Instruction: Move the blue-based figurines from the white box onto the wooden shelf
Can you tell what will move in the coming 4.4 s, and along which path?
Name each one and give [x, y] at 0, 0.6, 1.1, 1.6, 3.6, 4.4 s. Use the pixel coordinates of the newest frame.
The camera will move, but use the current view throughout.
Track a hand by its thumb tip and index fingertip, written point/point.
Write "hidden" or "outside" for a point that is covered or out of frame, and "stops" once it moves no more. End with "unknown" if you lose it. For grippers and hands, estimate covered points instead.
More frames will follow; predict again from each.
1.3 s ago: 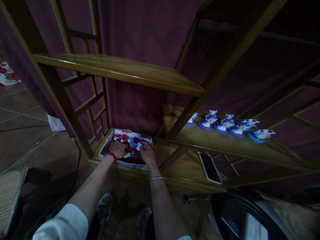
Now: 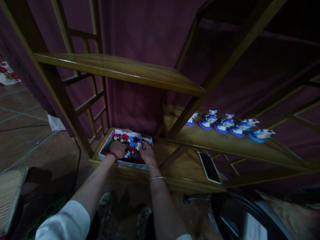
purple and white cat figurine: [139, 145] [141, 146] [142, 145] [142, 145] [145, 145] [147, 145]
left hand: [127, 152]/[129, 152] [129, 148]/[132, 147] [131, 148]/[132, 144] [130, 146]/[134, 143] [134, 144]/[137, 141] [138, 146]/[141, 145]
right hand: [140, 147]/[141, 142] [142, 148]/[142, 141] [143, 147]/[143, 140] [143, 147]/[143, 140] [147, 147]/[147, 139] [149, 148]/[149, 140]

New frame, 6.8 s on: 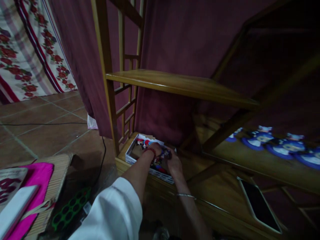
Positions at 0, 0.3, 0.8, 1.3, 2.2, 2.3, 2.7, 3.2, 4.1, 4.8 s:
round blue figurine base: hidden hidden [151, 154] [151, 149] [157, 153] [157, 153] [157, 152] [159, 153] stops
left hand: [162, 144]/[161, 143] [158, 154]/[158, 151] [154, 149]/[154, 147] [150, 146]/[153, 145] [157, 150]/[158, 149] [157, 150]/[158, 149] [157, 149]/[158, 150] [158, 151]/[159, 150] stops

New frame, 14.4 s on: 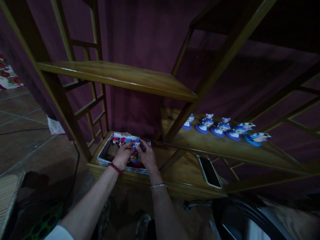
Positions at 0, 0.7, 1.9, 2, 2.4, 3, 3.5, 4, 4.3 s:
purple and white cat figurine: [137, 145] [136, 145] [134, 145] [134, 146] [134, 149] [136, 157] [139, 164] [137, 168] [136, 169]
round blue figurine base: [135, 149] [135, 149] [133, 149] [133, 150] [133, 153] [135, 162] [138, 170] [136, 175] [135, 177]
left hand: [136, 150]/[137, 144] [135, 152]/[136, 143] [132, 151]/[132, 145] [133, 152]/[133, 146] [135, 156]/[134, 149] [136, 167]/[136, 161] [142, 181]/[142, 168] [139, 187]/[137, 171] [139, 187]/[136, 172]
right hand: [138, 147]/[138, 140] [137, 148]/[137, 142] [135, 151]/[135, 142] [135, 151]/[135, 143] [136, 155]/[136, 148] [137, 166]/[137, 158] [141, 174]/[141, 163] [138, 178]/[138, 167] [138, 179]/[138, 166]

